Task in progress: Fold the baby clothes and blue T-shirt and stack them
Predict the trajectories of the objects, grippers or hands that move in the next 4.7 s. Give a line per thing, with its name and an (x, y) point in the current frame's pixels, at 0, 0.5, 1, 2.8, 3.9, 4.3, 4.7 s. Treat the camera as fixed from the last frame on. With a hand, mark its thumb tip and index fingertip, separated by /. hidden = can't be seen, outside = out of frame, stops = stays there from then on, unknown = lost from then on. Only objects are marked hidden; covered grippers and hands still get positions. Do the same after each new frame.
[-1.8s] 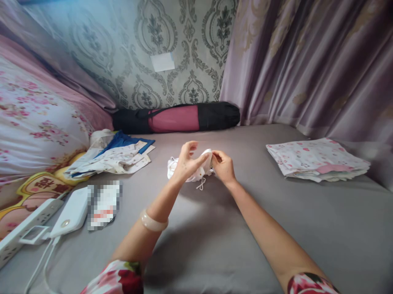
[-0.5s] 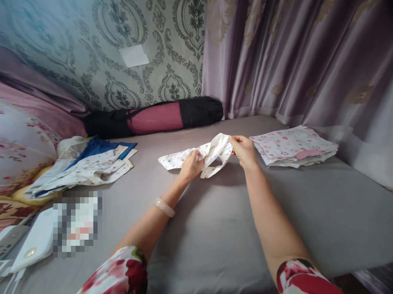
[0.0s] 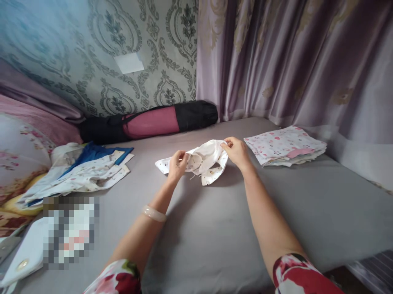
white patterned baby shirt: (201, 161) (193, 158) (192, 166) (180, 162) (182, 161) (184, 157) (184, 154)
left hand: (187, 154)/(187, 155) (166, 141)/(167, 142) (165, 153)/(164, 155) (144, 143)/(145, 143) (145, 142)/(149, 142) (146, 135)/(149, 137) (151, 132)/(151, 134)
right hand: (222, 144)/(222, 143) (220, 136)/(215, 138) (211, 145)/(210, 146) (212, 123)/(212, 125) (211, 131)/(211, 133) (211, 122)/(213, 126) (212, 120)/(211, 125)

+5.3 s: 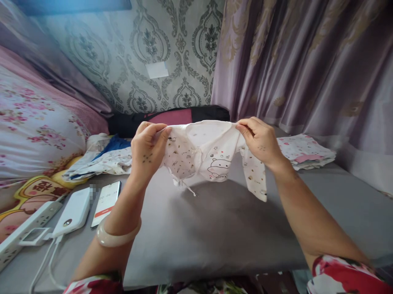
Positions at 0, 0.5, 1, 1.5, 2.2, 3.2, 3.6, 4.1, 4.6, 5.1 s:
white patterned baby shirt: (203, 153) (204, 174) (203, 176) (203, 174) (203, 172) (201, 169) stops
left hand: (170, 130)/(170, 130) (176, 145)/(176, 146) (187, 151)/(186, 150) (187, 151)/(186, 151) (187, 151)/(186, 152) (163, 169)/(160, 171) (158, 162)/(157, 168) (155, 154)/(155, 153) (151, 165)/(151, 162) (158, 164)/(158, 162)
right hand: (238, 126)/(233, 127) (228, 139)/(226, 142) (219, 149)/(218, 150) (216, 150)/(215, 152) (214, 149)/(214, 150) (234, 178)/(229, 177) (241, 161)/(241, 161) (247, 156)/(251, 151) (254, 160)/(249, 156) (251, 160)/(250, 158)

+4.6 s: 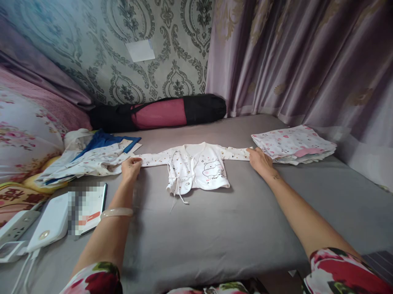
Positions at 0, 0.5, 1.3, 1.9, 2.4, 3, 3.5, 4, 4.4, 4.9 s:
left hand: (140, 164)/(141, 160) (148, 163)/(148, 161) (181, 181)/(172, 188) (195, 190)/(197, 188) (176, 189)/(173, 182) (172, 187)/(176, 184) (168, 189)/(173, 187) (176, 184)/(173, 188) (189, 176)/(192, 179) (187, 178)/(191, 179)
right hand: (251, 155)/(246, 150) (248, 155)/(248, 152) (203, 181)/(209, 185) (202, 176)/(197, 177) (227, 187)/(225, 181) (228, 186)/(223, 178) (229, 185)/(224, 179) (225, 182)/(229, 188) (216, 174)/(210, 165) (215, 164)/(214, 170)

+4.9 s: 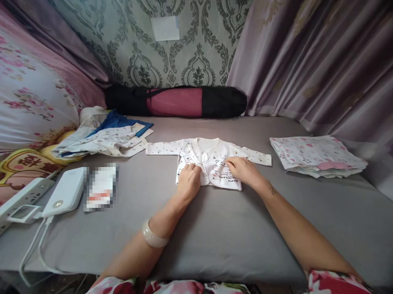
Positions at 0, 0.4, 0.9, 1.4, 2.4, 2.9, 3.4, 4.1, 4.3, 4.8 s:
left hand: (198, 172)/(201, 174) (193, 168)/(194, 171) (195, 171)/(197, 173) (193, 172)/(196, 163) (203, 175)/(192, 161) (202, 174)/(198, 166) (202, 176)/(204, 173) (204, 174)/(207, 172) (207, 173)/(206, 174) (206, 167)/(204, 168)
right hand: (229, 163)/(227, 168) (207, 149)/(206, 152) (202, 153)/(203, 151) (205, 147)/(204, 148) (188, 151)/(188, 144) (200, 144)/(198, 144) (214, 170)/(210, 171) (215, 167)/(213, 166) stops

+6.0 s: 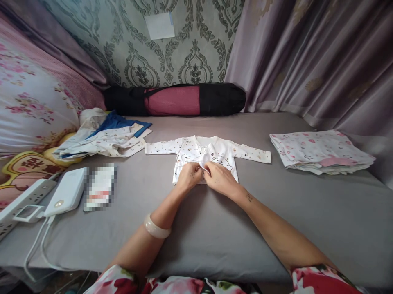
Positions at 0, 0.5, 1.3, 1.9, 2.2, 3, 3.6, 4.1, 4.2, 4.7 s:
left hand: (198, 171)/(203, 173) (201, 167)/(197, 162) (200, 166)/(200, 162) (197, 154)/(202, 150) (200, 153)/(203, 149) (199, 156)/(199, 156) (211, 167)/(209, 157) (214, 165)/(209, 157) (212, 163)/(208, 158) (210, 163)/(202, 153)
right hand: (208, 172)/(204, 172) (229, 159)/(229, 162) (217, 146)/(213, 148) (210, 149)/(206, 147) (210, 147)/(206, 147) (204, 148)/(202, 143) (211, 153)/(213, 145) (210, 139)/(213, 137) (205, 136)/(205, 135) (194, 135)/(194, 136)

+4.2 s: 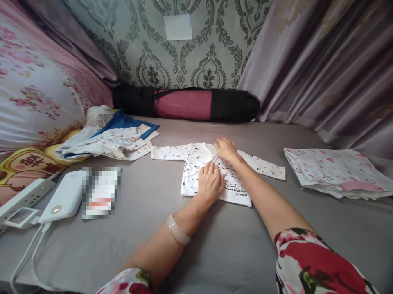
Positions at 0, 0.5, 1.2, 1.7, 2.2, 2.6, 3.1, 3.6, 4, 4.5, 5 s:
left hand: (223, 175)/(218, 169) (220, 174)/(211, 162) (214, 173)/(210, 163) (214, 177)/(210, 166) (212, 177)/(210, 169) (215, 178)/(216, 174) (214, 177)/(216, 176) (228, 168)/(233, 164) (243, 165)/(243, 158) (248, 167)/(242, 154) (249, 168)/(244, 153)
right hand: (215, 144)/(215, 143) (203, 142)/(202, 143) (220, 161)/(219, 153) (227, 180)/(228, 167) (244, 186)/(236, 179) (276, 172)/(277, 171) (274, 170)/(277, 169) (272, 152)/(274, 153) (282, 152)/(284, 149) (286, 148)/(285, 150) (277, 144)/(278, 143)

